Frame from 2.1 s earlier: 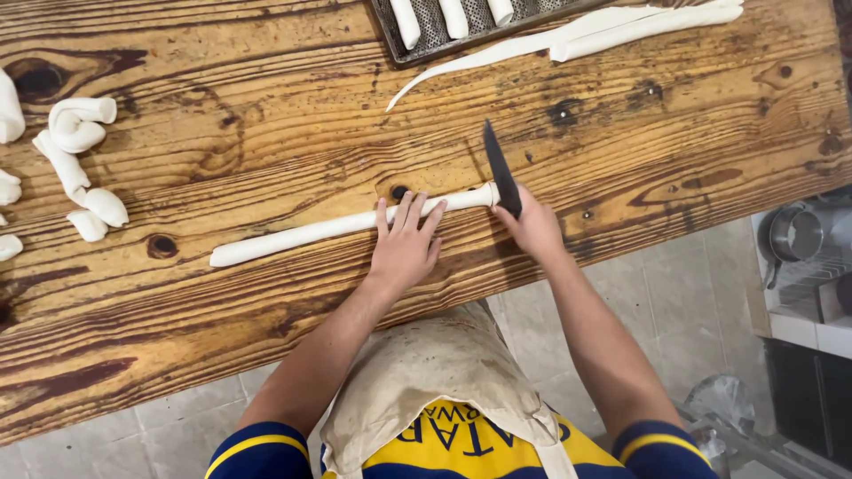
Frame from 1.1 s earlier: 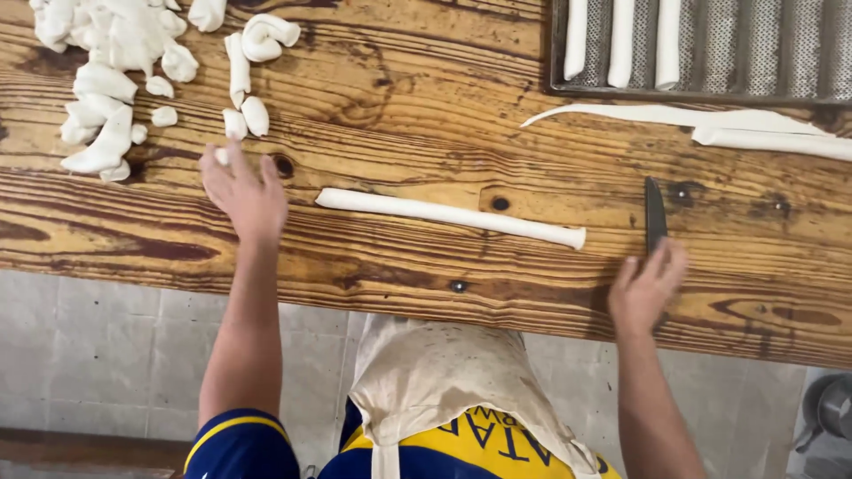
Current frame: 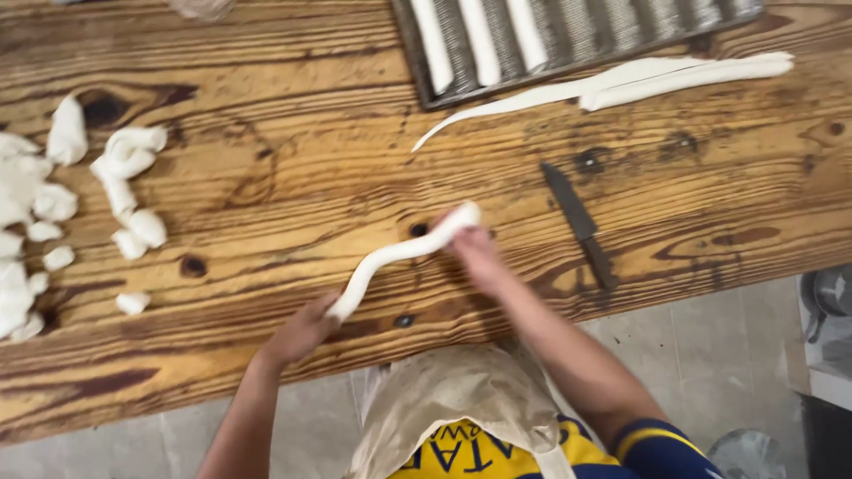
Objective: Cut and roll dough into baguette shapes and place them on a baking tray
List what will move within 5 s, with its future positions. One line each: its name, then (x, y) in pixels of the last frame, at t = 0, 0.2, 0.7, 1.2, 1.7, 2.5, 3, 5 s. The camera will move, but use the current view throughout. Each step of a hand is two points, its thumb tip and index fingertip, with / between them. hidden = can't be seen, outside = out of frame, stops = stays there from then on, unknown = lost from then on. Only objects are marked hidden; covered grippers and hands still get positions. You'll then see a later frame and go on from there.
long white dough roll: (393, 253) (388, 252) (596, 119) outside outside outside outside outside
left hand: (342, 317)/(347, 296) (369, 311)/(375, 307) (559, 206)/(553, 189) outside outside outside outside outside
right hand: (447, 237)/(450, 216) (443, 205)/(424, 206) (588, 7)/(572, 4) outside outside outside outside outside

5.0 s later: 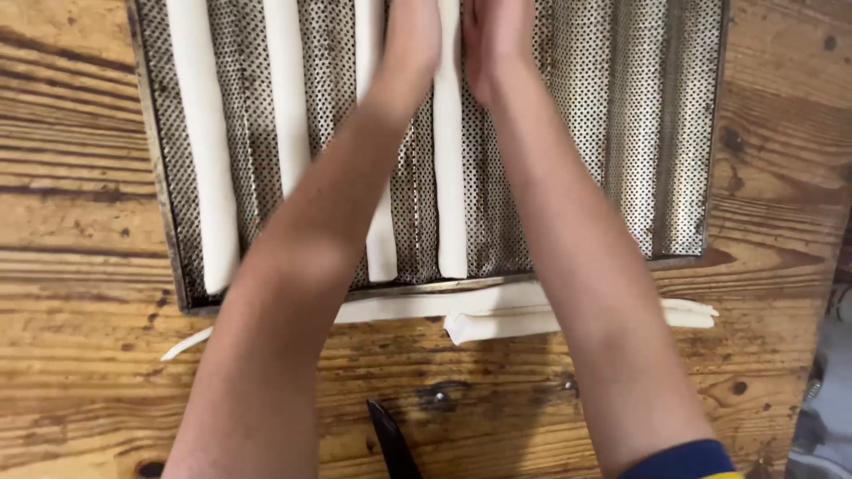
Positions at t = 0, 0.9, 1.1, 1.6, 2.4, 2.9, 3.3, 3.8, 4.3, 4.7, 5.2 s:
black kitchen knife: (394, 444) (388, 449) (270, 472) (174, 476) stops
long white dough roll: (447, 106) (452, 189) stops
long white dough roll: (552, 321) (552, 321) (552, 321) (552, 321) (613, 461) (538, 452) (532, 440) (546, 407) (546, 401) (513, 452) outside
left hand: (427, 6)/outside outside outside (513, 438)/(524, 401) outside/(533, 434) (491, 448)/(489, 399) outside/(505, 465) (586, 437)/(595, 376) (557, 431)/(577, 381) outside/(498, 456) outside
right hand: outside outside outside (602, 420)/(617, 387) outside/(657, 447) (614, 440)/(638, 398) outside/(598, 448) (575, 415)/(594, 365) (601, 421)/(619, 376) outside/(596, 431) outside/(605, 468)

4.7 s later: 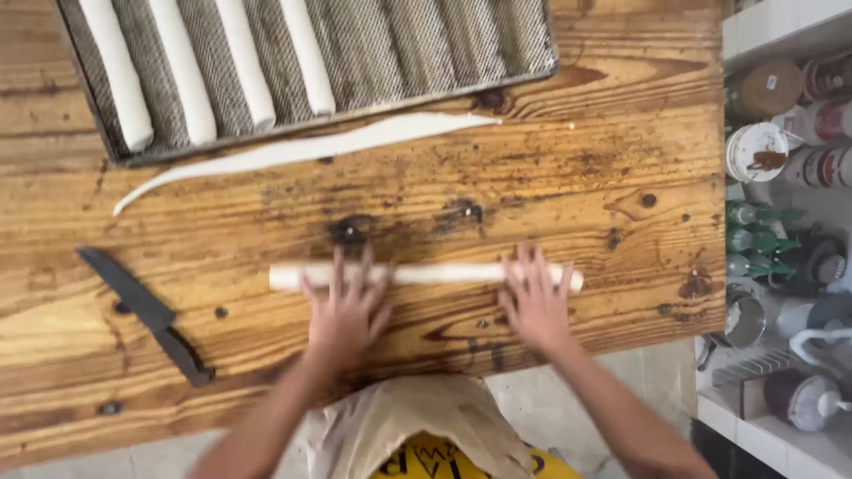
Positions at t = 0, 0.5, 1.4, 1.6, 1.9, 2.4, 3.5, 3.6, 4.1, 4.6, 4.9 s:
long white dough roll: (426, 274) (431, 306) (434, 273) (433, 226) (434, 227) (425, 257) (429, 276) (434, 281) (434, 262) (434, 281) (435, 247)
left hand: (393, 297)/(393, 256) (356, 328)/(359, 288) (465, 307)/(468, 263) (466, 212)/(459, 163) (406, 250)/(407, 212) (309, 244)/(292, 215) (341, 291)/(338, 267) (336, 277)/(334, 258) (367, 254)/(343, 208) (415, 322)/(407, 272) (419, 246)/(395, 196)
right hand: (497, 288)/(502, 251) (521, 320)/(520, 286) (467, 297)/(468, 261) (479, 210)/(492, 170) (503, 247)/(509, 214) (549, 266)/(557, 242) (529, 290)/(530, 268) (536, 283)/(536, 262) (521, 252)/(531, 215) (473, 302)/(474, 267) (462, 246)/(468, 206)

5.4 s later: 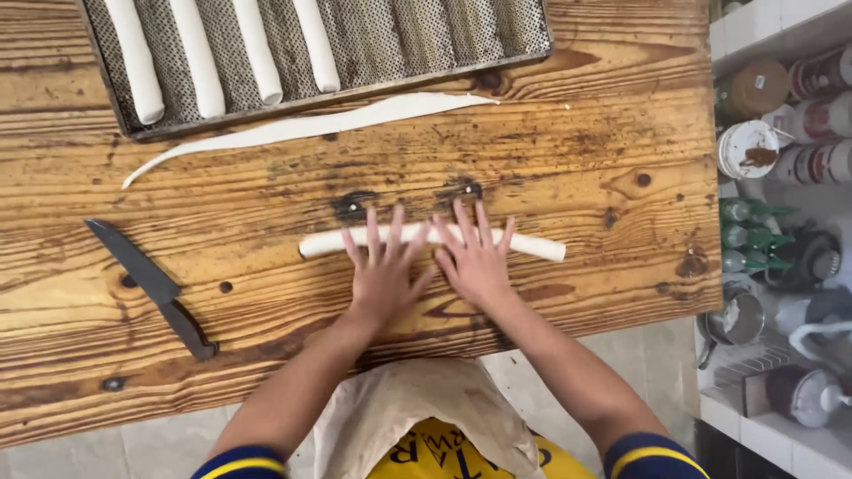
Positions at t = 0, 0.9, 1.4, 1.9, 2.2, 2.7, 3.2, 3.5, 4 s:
black kitchen knife: (156, 287) (156, 287) (156, 287) (156, 287) (156, 287) (156, 287) (162, 320) (290, 312) (496, 249)
long white dough roll: (433, 234) (443, 204) (437, 251) (438, 232) (431, 242) stops
left hand: (435, 266)/(428, 219) (390, 191)/(368, 139) (384, 302)/(381, 262) (393, 256)/(386, 214) (374, 272)/(373, 231) (146, 330)/(113, 310) (104, 402)/(83, 390) (151, 374)/(133, 359) (382, 293)/(368, 270)
right hand: (438, 252)/(434, 216) (519, 182)/(533, 141) (505, 285)/(509, 249) (488, 229)/(486, 197) (484, 246)/(486, 214) (222, 362)/(216, 315) (213, 325)/(193, 296) (325, 336)/(323, 314) (509, 265)/(511, 246)

